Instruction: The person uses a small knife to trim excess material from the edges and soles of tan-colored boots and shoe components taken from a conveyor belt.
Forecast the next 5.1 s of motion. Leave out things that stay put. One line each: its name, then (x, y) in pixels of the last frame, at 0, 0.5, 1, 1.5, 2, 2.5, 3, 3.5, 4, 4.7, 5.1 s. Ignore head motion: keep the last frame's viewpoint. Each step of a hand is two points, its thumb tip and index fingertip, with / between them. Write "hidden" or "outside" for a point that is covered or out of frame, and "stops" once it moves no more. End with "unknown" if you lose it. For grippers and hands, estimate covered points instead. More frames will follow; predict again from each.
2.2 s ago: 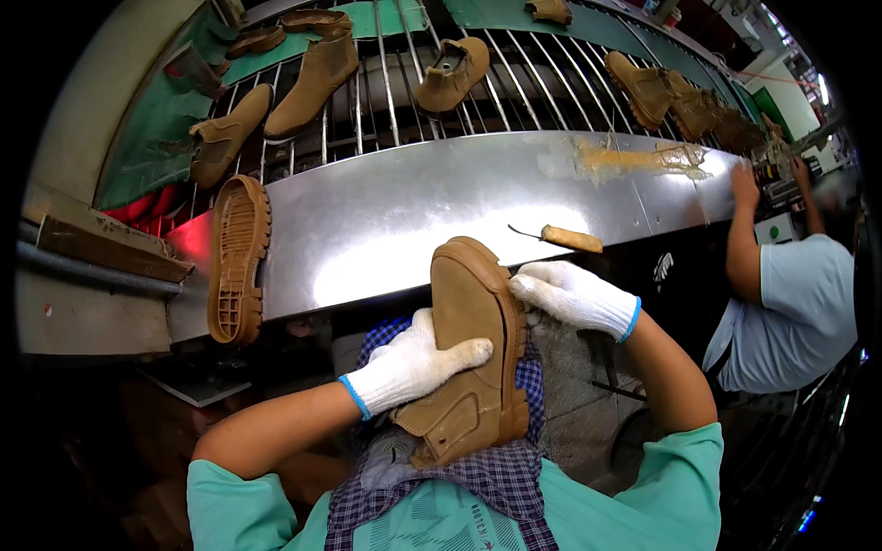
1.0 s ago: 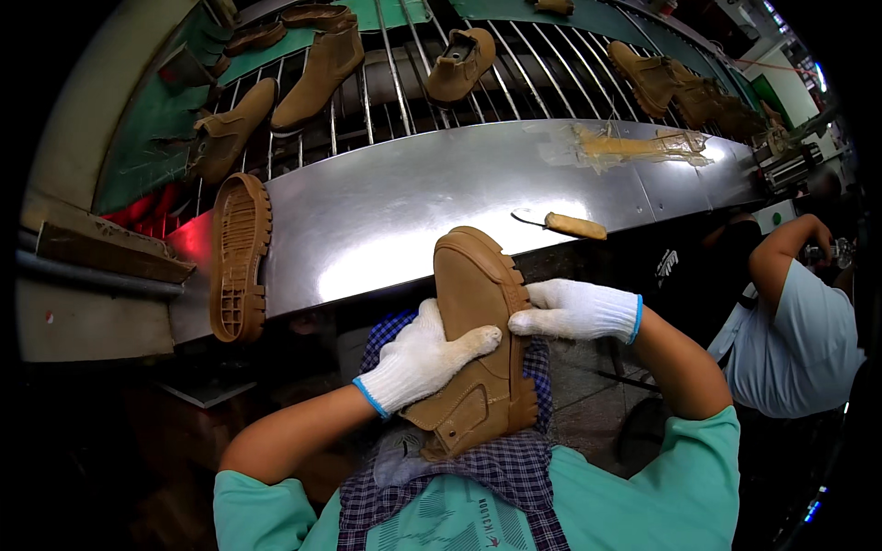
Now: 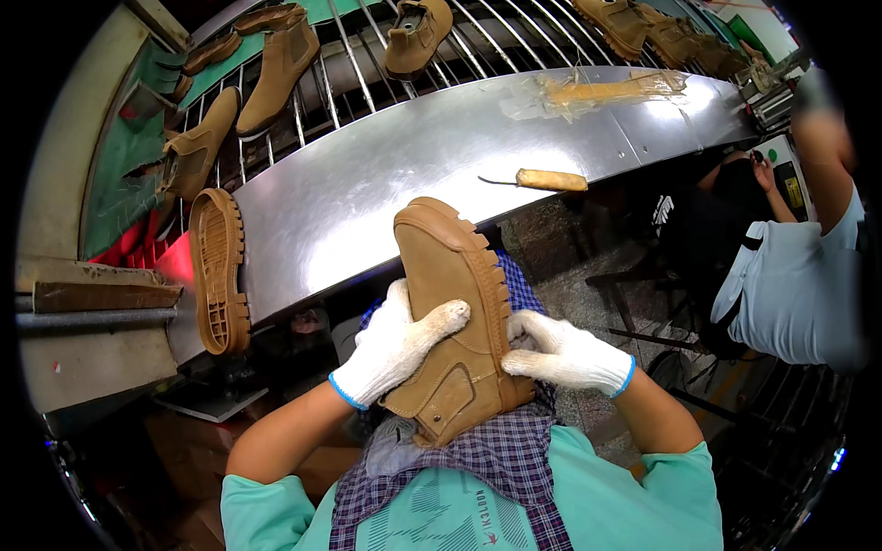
tan boot with lugged sole: (458, 328) (438, 300) (337, 202) (338, 203) (362, 226) (348, 237) (349, 228) (339, 234) (342, 245) (339, 248) (329, 237)
small wooden-handled knife: (537, 180) (537, 180) (551, 164) (398, 251) (359, 258) (335, 260) (363, 220) (396, 229) (373, 196) (379, 191) (404, 194)
left hand: (462, 308)/(425, 288) (443, 339)/(425, 267) (326, 235)/(303, 223) (299, 234)/(230, 190) (334, 286)/(257, 228) (321, 285)/(272, 248) (321, 272)/(298, 224) (325, 259)/(304, 197) (360, 188)/(334, 137) (360, 196)/(338, 144) (360, 203)/(320, 133)
right hand: (502, 367)/(505, 337) (467, 328)/(472, 284) (564, 179)/(561, 158) (400, 279)/(397, 239) (372, 279)/(369, 246) (347, 282)/(369, 251) (370, 239)/(391, 218) (397, 253)/(409, 232) (367, 207)/(376, 201) (379, 211)/(401, 191) (410, 213)/(428, 196)

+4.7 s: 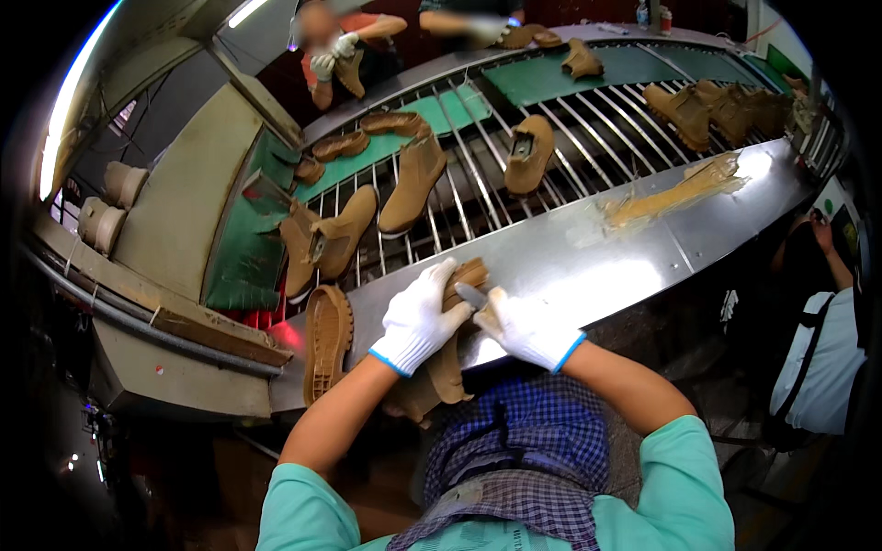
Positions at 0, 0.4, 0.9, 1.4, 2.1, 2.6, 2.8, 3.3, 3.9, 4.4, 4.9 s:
tan boot with lugged sole: (444, 344) (432, 331) (520, 339) (527, 398) (559, 395) (521, 390) (502, 398) (495, 396) (603, 111) stops
small wooden-handled knife: (481, 303) (502, 307) (572, 282) stops
tan boot upper with white underside: (529, 154) (529, 154) (529, 154) (529, 154) (529, 154) (529, 154) (529, 154) (529, 154) (529, 154) (558, 136) (414, 389)
left hand: (465, 306)/(449, 261) (465, 311)/(434, 250) (414, 298)/(448, 274) (410, 356)/(421, 330) (459, 385)/(450, 343) (397, 353)/(431, 329) (398, 362)/(417, 335) (407, 354)/(418, 321) (405, 348)/(390, 331) (416, 345)/(403, 329) (393, 347)/(399, 315)
right hand: (480, 319)/(499, 303) (505, 322)/(521, 308) (519, 342)/(489, 341) (521, 388)/(492, 393) (529, 381)/(501, 387) (512, 377)/(482, 384) (492, 389)/(486, 374) (502, 387)/(484, 386) (574, 163)/(584, 160) (561, 143)/(578, 138) (527, 450)/(488, 379)

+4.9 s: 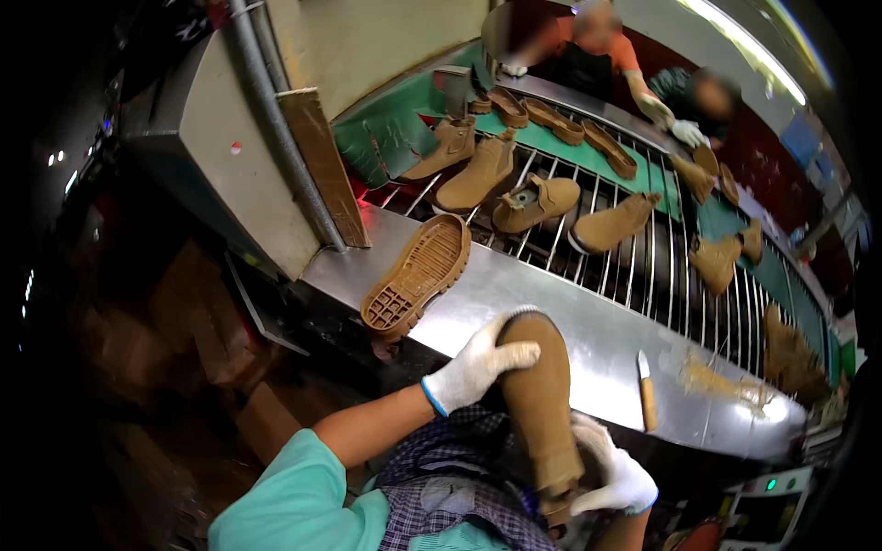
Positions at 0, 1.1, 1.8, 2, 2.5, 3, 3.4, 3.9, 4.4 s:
tan rubber sole: (416, 277) (552, 417) (532, 450) (540, 446) (544, 448) (542, 448) (537, 452) (537, 456) (534, 462)
tan boot upper with white underside: (540, 402) (593, 466) (543, 513) (542, 514) (539, 510) (539, 510) (556, 505) (551, 505) (547, 507)
left hand: (536, 349)/(536, 316) (537, 416)/(588, 332) (559, 405)/(576, 423) (572, 399)/(585, 405) (592, 420)/(600, 418) (596, 418)/(602, 418) (591, 427)/(604, 429) stops
right hand: (565, 499)/(571, 424) (631, 457)/(575, 435) (570, 514)/(532, 498) (567, 519)/(526, 505) (563, 515)/(524, 503) (563, 514)/(529, 502) (562, 513)/(528, 501) (555, 507)/(527, 497) (550, 506)/(522, 495)

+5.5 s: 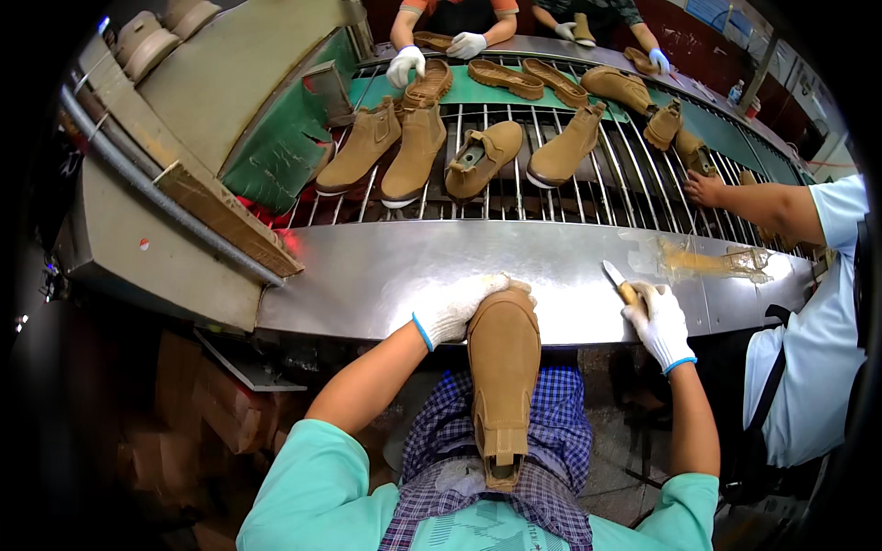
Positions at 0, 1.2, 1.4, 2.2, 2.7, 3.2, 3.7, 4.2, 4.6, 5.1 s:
small wooden-handled knife: (624, 289) (551, 390) (565, 326) (522, 273) (501, 271) (490, 263) (550, 263) stops
tan rubber sole: (502, 299) (499, 304) (496, 305) (490, 300) (483, 304) (491, 303) (489, 295) (433, 300) (504, 215) (493, 257)
tan boot upper with white underside: (503, 386) (494, 370) (491, 371) (486, 368) (482, 372) (479, 369) (485, 368) (432, 368) (429, 262) (395, 316)
left hand: (507, 276)/(528, 290) (514, 278)/(528, 302) (508, 274)/(522, 297) (493, 270)/(511, 284) (494, 274)/(505, 287) (491, 270)/(507, 280) (396, 311)/(409, 303) (380, 424)/(426, 402) (416, 309)/(393, 242) (380, 374)/(340, 287)
right hand: (630, 312)/(640, 286) (545, 399)/(540, 407) (543, 339)/(556, 339) (510, 277)/(519, 282) (488, 295)/(507, 274) (483, 286)/(492, 283) (550, 278)/(562, 254) (495, 266)/(475, 245) (468, 299)/(470, 235) (562, 228)/(509, 202)

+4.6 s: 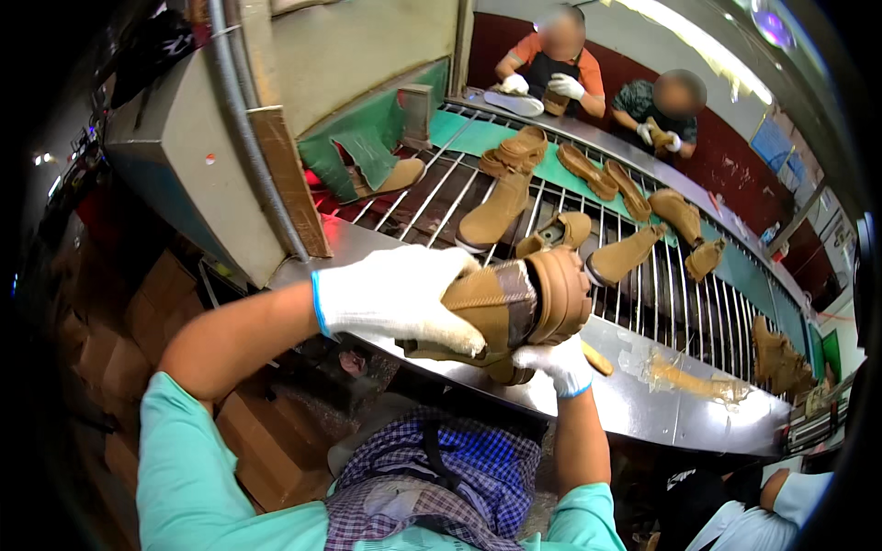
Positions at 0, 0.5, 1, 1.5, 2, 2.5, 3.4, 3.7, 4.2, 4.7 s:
tan rubber sole: (558, 295) (527, 326) (607, 344) (581, 348) (618, 346) (601, 429) (523, 460) (517, 462) stops
tan boot upper with white underside: (482, 310) (444, 346) (531, 348) (537, 352) (585, 348) (563, 434) (486, 448) (480, 452) stops
left hand: (475, 348)/(465, 281) (408, 392)/(399, 299) (502, 385)/(512, 310) (519, 388)/(519, 317) (548, 371)/(548, 314) (543, 483)/(594, 413) (451, 525)/(473, 519) (435, 530)/(457, 526) (418, 526)/(445, 522) (425, 524)/(445, 520)
right hand: (499, 355)/(518, 300) (597, 323)/(561, 284) (614, 433)/(630, 272) (596, 384)/(601, 313) (628, 370)/(622, 319) (609, 481)/(621, 413) (504, 519)/(532, 488) (485, 516)/(505, 495) (529, 423)/(536, 411) (523, 441)/(522, 428)

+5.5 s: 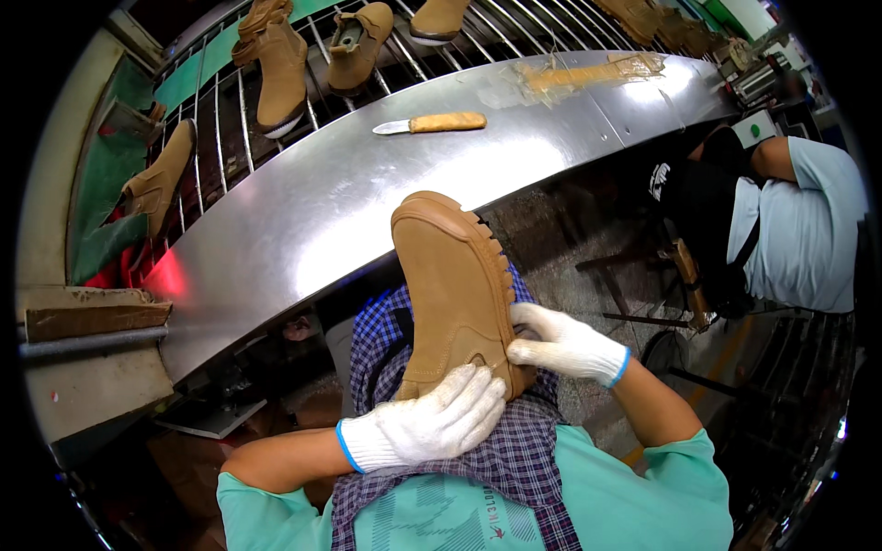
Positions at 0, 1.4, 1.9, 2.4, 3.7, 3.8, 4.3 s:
small wooden-handled knife: (433, 124) (412, 127) (414, 116) (294, 255) (330, 200) (339, 239) (322, 191)
tan rubber sole: (498, 280) (393, 179) (278, 229) (266, 224) (273, 201) (259, 208) (286, 170)
tan boot upper with white underside: (452, 303) (301, 257) (310, 260) (286, 265) (287, 254) (278, 265) (291, 268)
left hand: (480, 419)/(489, 399) (347, 326)/(292, 232) (307, 313)/(308, 338) (298, 294)/(222, 261) (261, 267)/(241, 234) (256, 265)/(226, 223) (307, 183)/(275, 152)
right hand: (509, 351)/(505, 320) (426, 144)/(425, 126) (399, 131)/(396, 107) (284, 283)/(307, 266) (336, 221)/(352, 202) (353, 253)/(370, 223) (322, 208)/(330, 215)

